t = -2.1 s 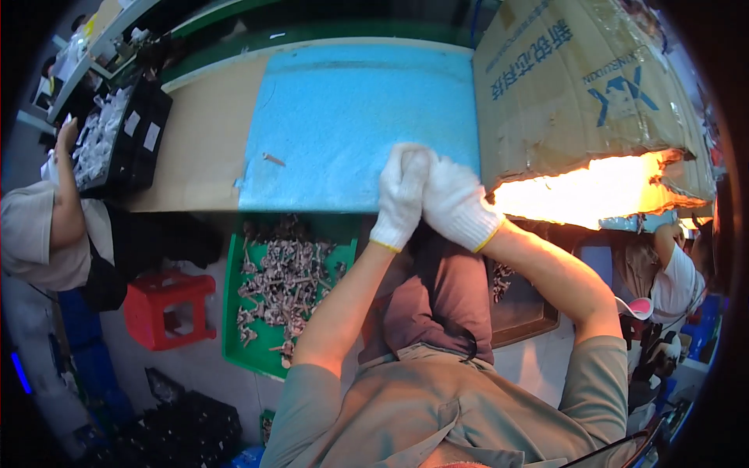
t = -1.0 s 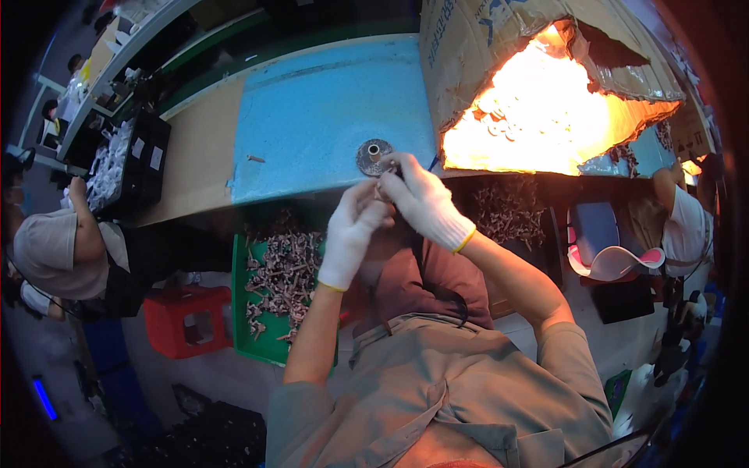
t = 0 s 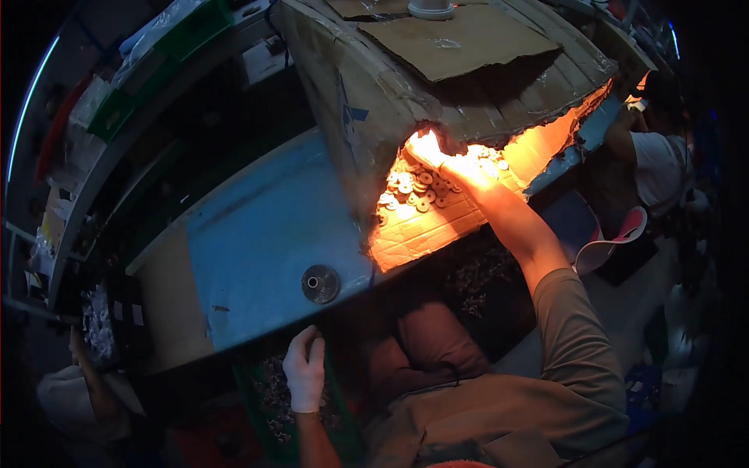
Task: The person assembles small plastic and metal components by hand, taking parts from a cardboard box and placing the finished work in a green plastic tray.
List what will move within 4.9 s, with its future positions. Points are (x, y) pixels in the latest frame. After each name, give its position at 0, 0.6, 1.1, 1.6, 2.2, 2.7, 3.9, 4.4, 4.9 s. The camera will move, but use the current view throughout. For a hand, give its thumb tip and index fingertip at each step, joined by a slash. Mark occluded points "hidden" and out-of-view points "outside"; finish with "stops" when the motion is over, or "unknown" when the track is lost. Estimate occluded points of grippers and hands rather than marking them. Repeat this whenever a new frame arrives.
small brown plastic figurine: hidden hidden hidden hidden hidden hidden (491, 278) (456, 302) (346, 297)
left hand: (316, 342)/(310, 330) (310, 335)/(308, 325) (309, 342)/(307, 331) (318, 339)/(317, 327) (341, 318)/(356, 304) (309, 280)/(317, 272) (301, 268)/(309, 266) (293, 300)/(296, 289) (336, 313)/(338, 298)
right hand: (407, 145)/(417, 149) (407, 147)/(415, 145) (423, 152)/(424, 140) (433, 146)/(434, 137) (360, 326)/(354, 316) (343, 259)/(334, 248) (488, 282)/(495, 268) (459, 300)/(449, 289) (347, 309)/(347, 281)

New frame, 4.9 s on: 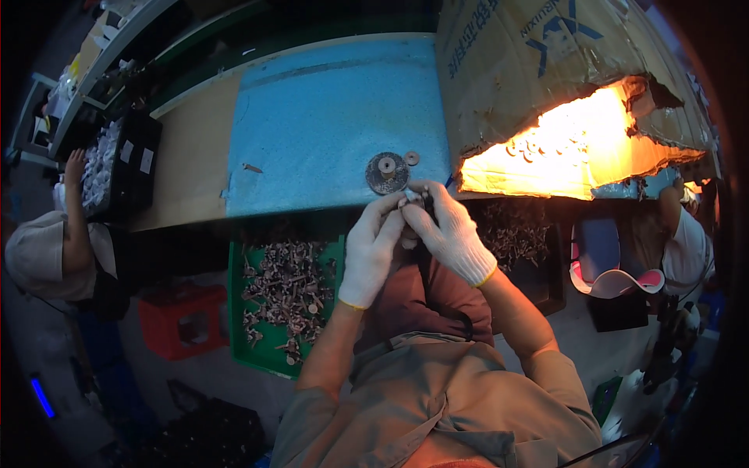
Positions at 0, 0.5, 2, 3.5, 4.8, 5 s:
small round plastic disc: (412, 158) (412, 158) (412, 158) (376, 172) hidden hidden
small brown plastic figurine: (413, 199) (381, 171) (301, 261) hidden hidden hidden
small brown plastic figurine: hidden hidden hidden (519, 273) (396, 139) (374, 150)
left hand: (397, 212)/(401, 198) (392, 173)/(385, 155) (313, 265)/(300, 245) (373, 160)/(373, 162) (384, 154)/(392, 154) (366, 151)/(371, 145)
right hand: (410, 212)/(418, 183) (386, 164)/(402, 149) (376, 285)/(375, 268) (526, 271)/(519, 271) (393, 153)/(409, 135) (382, 162)/(394, 149)

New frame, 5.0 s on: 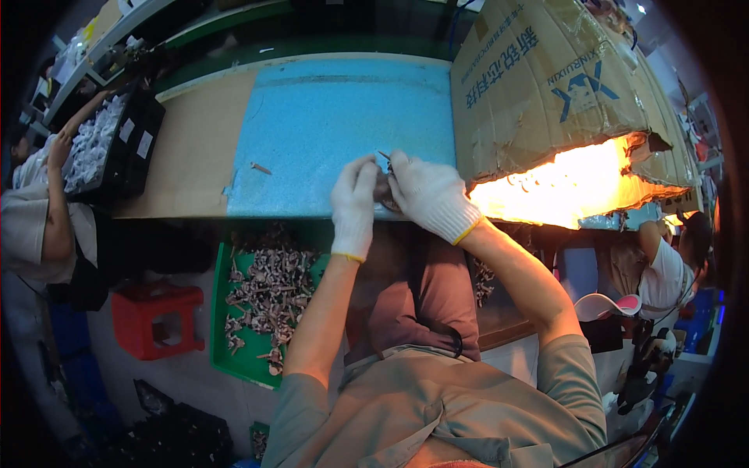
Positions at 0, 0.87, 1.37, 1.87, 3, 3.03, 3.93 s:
small brown plastic figurine: (387, 164) (402, 184) (314, 288) hidden hidden hidden hidden
left hand: (380, 164)/(383, 158) (389, 191)/(389, 177) (309, 299)/(304, 283) (336, 247)/(326, 230) (398, 198)/(384, 166) (400, 198)/(387, 166) (387, 181)/(377, 163)
right hand: (394, 176)/(406, 165) (403, 167)/(400, 186) (361, 279)/(352, 288) (538, 148)/(542, 133) (401, 177)/(403, 171) (403, 178)/(405, 171) (476, 307)/(483, 290)

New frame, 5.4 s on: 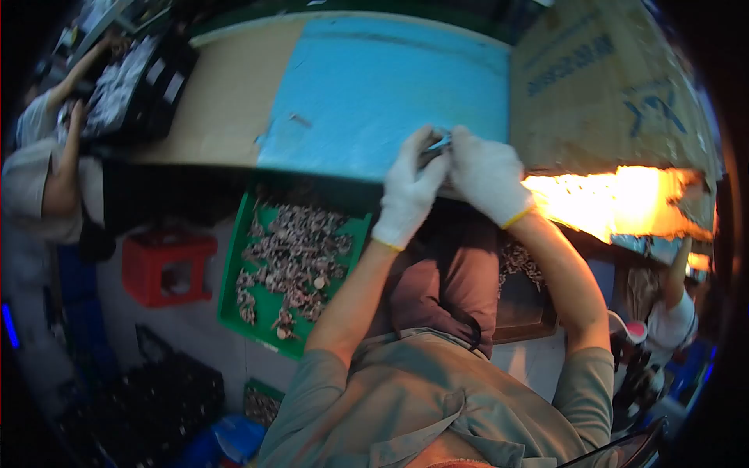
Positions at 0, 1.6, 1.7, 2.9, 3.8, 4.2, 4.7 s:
small round plastic disc: hidden hidden hidden hidden hidden (439, 155) (426, 143)
left hand: (449, 158)/(432, 128) (344, 203)/(335, 185) (358, 186)/(350, 166) (410, 134)/(411, 122) (418, 128)/(420, 119) (414, 133)/(418, 124) (430, 147)/(425, 124)
right hand: (451, 159)/(461, 143) (499, 275)/(505, 277) (491, 273)/(500, 276) (586, 191)/(591, 186) (509, 209)/(512, 197) (449, 173)/(449, 155) (515, 295)/(520, 291)

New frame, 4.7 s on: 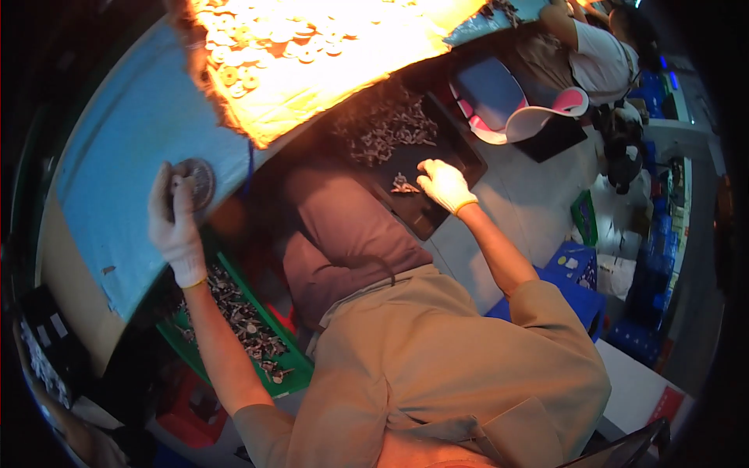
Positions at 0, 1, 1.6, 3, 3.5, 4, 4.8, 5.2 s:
small round plastic disc: (178, 181) (194, 177) hidden hidden hidden hidden hidden hidden
small brown plastic figurine: (404, 185) (232, 187) (168, 182) (226, 321) hidden hidden hidden hidden
small round plastic disc: hidden hidden hidden hidden hidden hidden (201, 172) (181, 182)
left hand: (181, 184)/(165, 167) (206, 178)/(185, 164) (203, 174)/(180, 158) (233, 328)/(221, 319) (194, 251)/(182, 236) (205, 186)/(188, 170) (216, 182)/(183, 161) (189, 178)/(169, 167)
right hand: (417, 178)/(421, 168) (236, 175)/(234, 155) (187, 172)/(192, 143) (230, 316)/(226, 294) outside outside/(323, 5) (195, 170)/(206, 153) (353, 177)/(358, 163)

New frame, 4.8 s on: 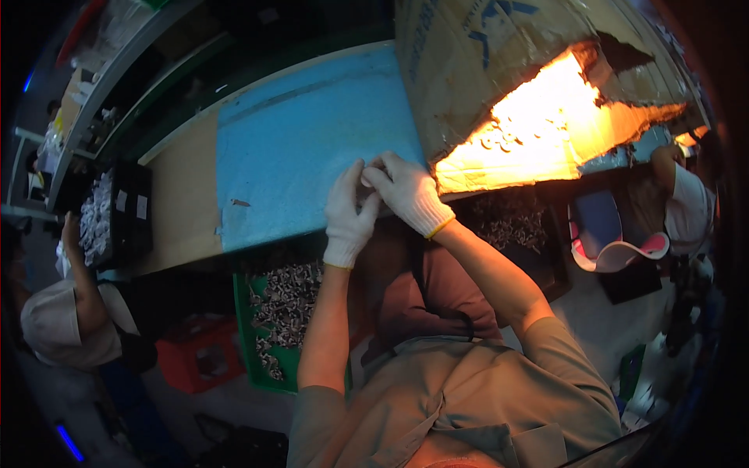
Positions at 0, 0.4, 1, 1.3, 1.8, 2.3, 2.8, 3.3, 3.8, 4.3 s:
small round plastic disc: (367, 179) (348, 177) (348, 180) (349, 176) (366, 176) hidden hidden hidden hidden hidden
small brown plastic figurine: hidden hidden (501, 249) (504, 257) (390, 161) (359, 159) (368, 144) (375, 147) (375, 223) (322, 307)
left hand: (375, 193)/(357, 162) (358, 178)/(341, 160) (357, 179)/(344, 165) (360, 177)/(344, 162) (375, 181)/(362, 163) (377, 181)/(368, 168) (375, 139)/(358, 130) (377, 140)/(366, 130) (350, 212)/(362, 198) (328, 313)/(316, 296)
right hand: (367, 175)/(378, 168) (470, 244)/(477, 235) (490, 250)/(503, 243) (497, 258)/(503, 257) (378, 184)/(387, 168) (361, 171)/(373, 149) (391, 174)/(381, 145) (391, 177)/(385, 152) (374, 210)/(367, 188) (355, 277)/(359, 285)

